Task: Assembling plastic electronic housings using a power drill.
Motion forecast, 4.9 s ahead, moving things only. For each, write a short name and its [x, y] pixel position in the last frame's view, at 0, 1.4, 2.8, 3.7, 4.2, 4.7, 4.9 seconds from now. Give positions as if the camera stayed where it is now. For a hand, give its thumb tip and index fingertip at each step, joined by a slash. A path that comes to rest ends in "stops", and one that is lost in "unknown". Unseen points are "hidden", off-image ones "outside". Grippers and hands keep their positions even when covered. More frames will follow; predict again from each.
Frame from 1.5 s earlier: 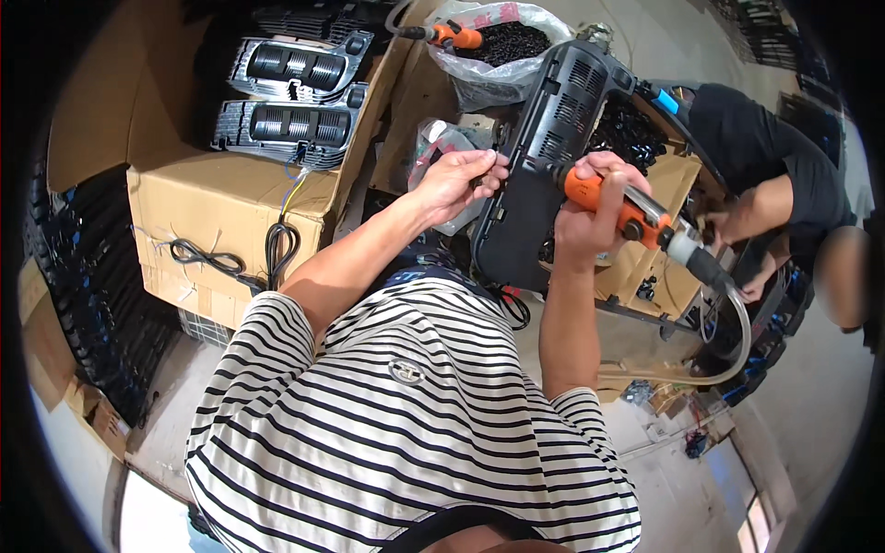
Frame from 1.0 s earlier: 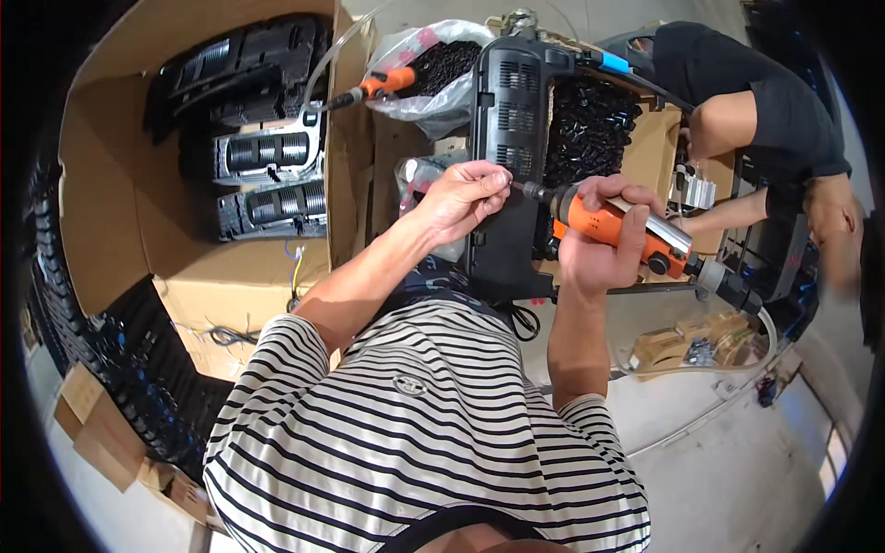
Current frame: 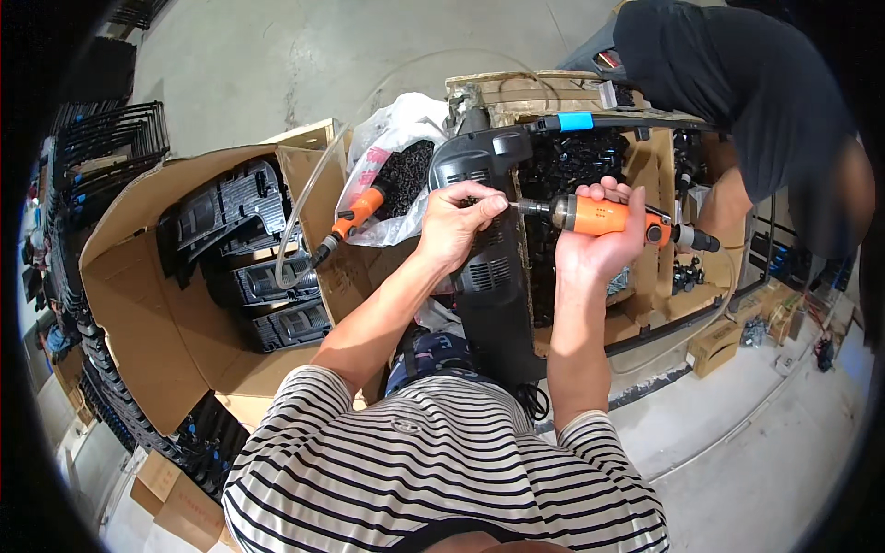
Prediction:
orange pneumatic screwdriver: [615, 218] [591, 102] [634, 288] [617, 347] [611, 349] [601, 287] [591, 225]
left hand: [500, 200]/[501, 198] [425, 161]/[432, 179] [452, 245]/[470, 247] [460, 257]/[471, 250] [468, 254]/[481, 251] [463, 227]/[478, 234] [456, 217]/[475, 225]
right hand: [644, 194]/[621, 190] [546, 80]/[556, 78] [636, 254]/[623, 237] [627, 330]/[616, 303] [618, 334]/[618, 302] [607, 255]/[594, 243] [581, 184]/[568, 180]

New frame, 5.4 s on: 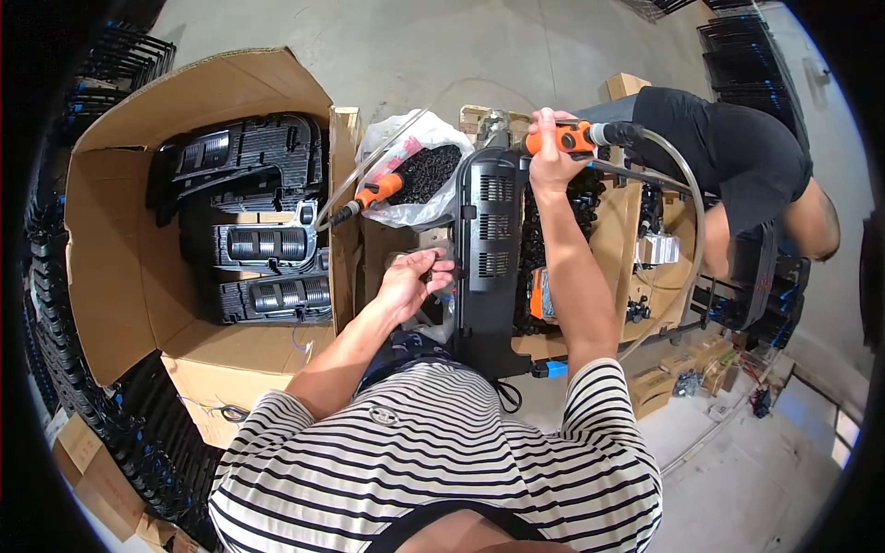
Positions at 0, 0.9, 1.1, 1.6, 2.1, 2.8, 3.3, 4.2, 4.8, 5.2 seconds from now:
orange pneumatic screwdriver: [570, 138] [558, 130] [585, 173] [590, 241] [544, 198] [514, 180] [592, 325] [615, 457] [581, 408] [567, 398]
left hand: [430, 248]/[445, 252] [432, 237]/[439, 239] [444, 224]/[451, 225] [472, 219]/[481, 222] [447, 221]/[458, 222] [428, 240]/[443, 236] [468, 275]/[481, 280] [553, 389]/[554, 398] [503, 412]/[510, 412] [490, 403]/[495, 403]
right hand: [548, 112]/[556, 114] [534, 112]/[544, 112] [567, 144]/[570, 142] [589, 216]/[571, 210] [526, 172]/[526, 170] [485, 158]/[495, 155] [589, 303]/[580, 290] [619, 451]/[618, 438] [570, 396]/[573, 391] [550, 387]/[556, 382]

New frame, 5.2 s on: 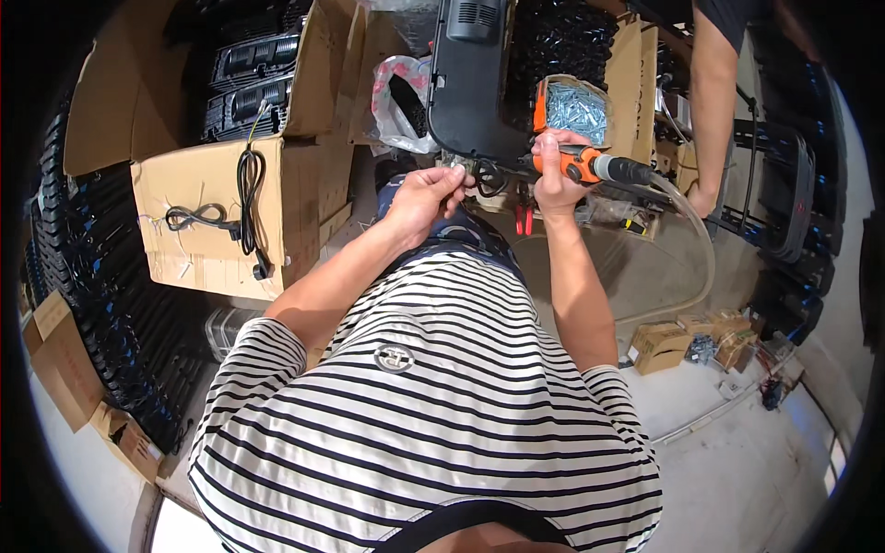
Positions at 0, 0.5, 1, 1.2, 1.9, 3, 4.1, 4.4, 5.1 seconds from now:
orange pneumatic screwdriver: [574, 165] [602, 207] [588, 196] [589, 188] [527, 158] [547, 155] [481, 80] [465, 87] [489, 90]
left hand: [463, 176]/[472, 184] [466, 178]/[477, 179] [467, 171]/[478, 171] [464, 167]/[475, 167] [413, 167]/[426, 169] [440, 152]/[454, 154] [389, 139]/[400, 141] [375, 143]/[387, 140] [407, 119]/[423, 122]
right hand: [547, 137]/[557, 134] [595, 179]/[590, 163] [598, 172]/[574, 160] [598, 160]/[573, 151] [496, 133]/[507, 127] [540, 131]/[523, 120] [448, 67]/[451, 59] [427, 80]/[432, 71] [459, 78]/[467, 61]

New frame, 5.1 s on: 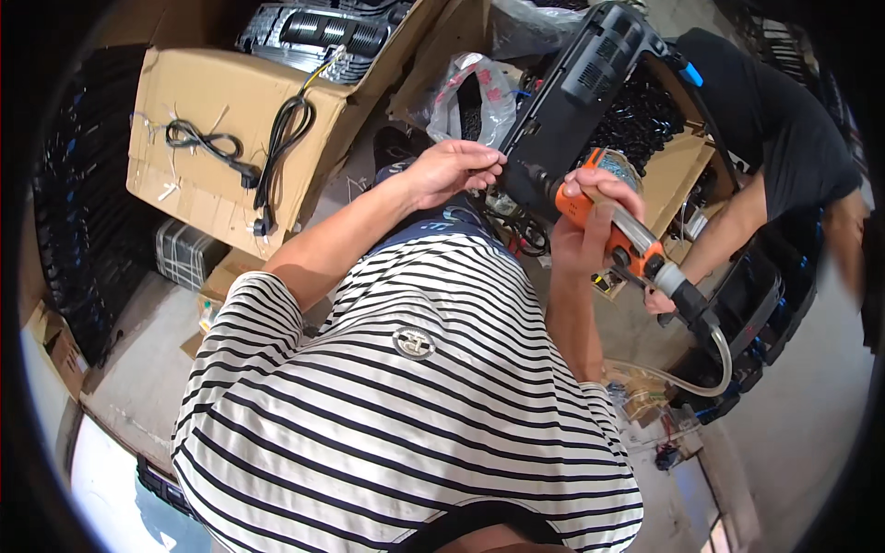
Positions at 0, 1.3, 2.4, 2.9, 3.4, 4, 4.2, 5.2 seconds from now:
orange pneumatic screwdriver: [615, 229] [642, 295] [591, 378] [587, 379] [620, 340] [641, 303] [637, 308] [665, 256]
silver bolt: hidden hidden hidden hidden hidden [644, 263] [639, 270] [658, 212]
left hand: [490, 150]/[501, 159] [544, 53]/[526, 58] [596, 181]/[591, 180] [592, 178]/[587, 174] [630, 228]/[627, 227] [634, 231]/[633, 225] [606, 137]/[615, 133] [667, 181]/[666, 187]
right hand: [601, 204]/[609, 184] [655, 285]/[652, 275] [600, 363]/[602, 362] [597, 364]/[598, 365] [623, 320]/[626, 323] [637, 276]/[643, 282] [632, 282]/[639, 290] [652, 225]/[661, 234]

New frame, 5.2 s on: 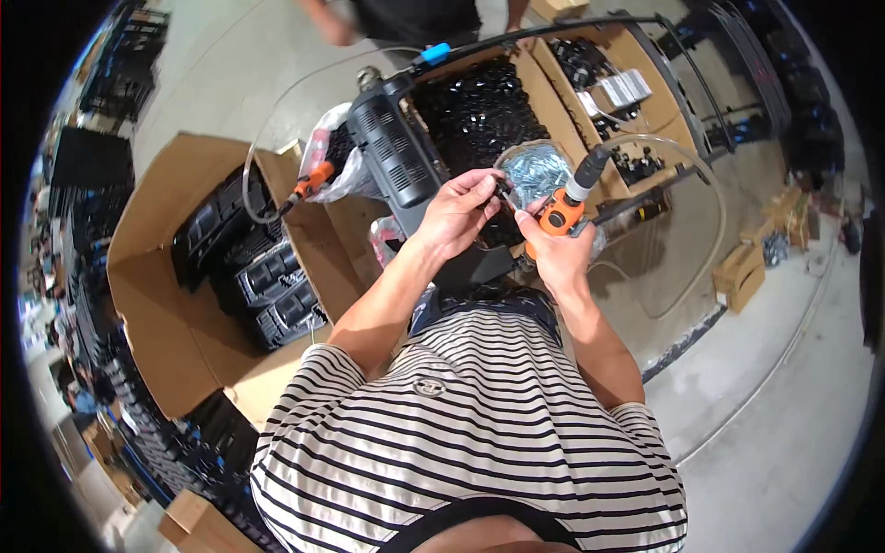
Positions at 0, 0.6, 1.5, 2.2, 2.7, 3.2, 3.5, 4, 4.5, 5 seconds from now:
orange pneumatic screwdriver: [560, 213] [497, 201] [508, 223] [502, 222] [547, 223] [584, 209] [616, 230] [638, 286] [621, 239] [487, 235]
silver bolt: [510, 203] [460, 197] [469, 217] hidden hidden hidden hidden hidden hidden hidden
small black plastic clip: [501, 184] hidden hidden [458, 235] [419, 246] hidden hidden hidden hidden hidden
left hand: [488, 178]/[499, 174] [385, 154]/[378, 162] [412, 175]/[424, 173] [446, 229]/[455, 224] [418, 239]/[409, 235] [430, 255]/[415, 239] [365, 213]/[358, 204] [359, 165]/[359, 167] [345, 175]/[350, 175] [411, 258]/[419, 252]
right hand: [520, 217]/[535, 209] [459, 212]/[475, 201] [474, 230]/[484, 220] [463, 245]/[474, 233] [515, 215]/[524, 209] [563, 188]/[565, 182] [614, 202]/[610, 201] [655, 258]/[643, 257] [626, 212]/[608, 209] [508, 205]/[471, 207]

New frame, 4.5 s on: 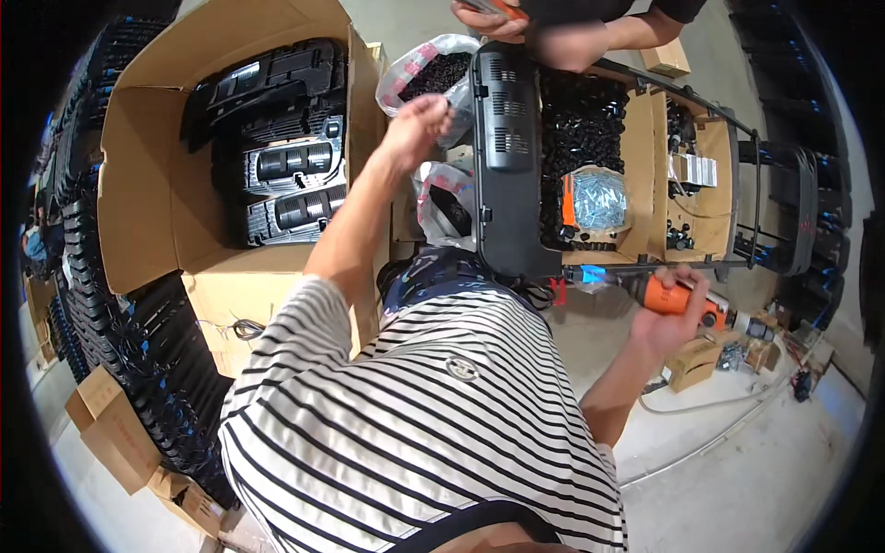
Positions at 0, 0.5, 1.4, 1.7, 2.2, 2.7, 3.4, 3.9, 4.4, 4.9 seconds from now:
orange pneumatic screwdriver: [690, 303] [642, 260] [570, 214] [541, 200] [520, 201] [574, 223] [556, 243] [543, 244] [537, 241] [527, 235]
left hand: [444, 103]/[448, 106] [505, 226]/[514, 224] [484, 228]/[490, 228] [472, 232]/[478, 232] [472, 216]/[484, 219] [477, 211]/[488, 219] [481, 217]/[490, 231] [484, 218]/[492, 229] [491, 231]/[496, 230] [487, 234]/[495, 235]
right hand: [704, 286]/[692, 275] [676, 249]/[645, 230] [560, 190]/[553, 185] [518, 180]/[520, 174] [491, 189]/[495, 182] [568, 200]/[550, 194] [532, 230]/[533, 215] [524, 236]/[525, 216] [516, 229]/[515, 215] [498, 223]/[501, 214]

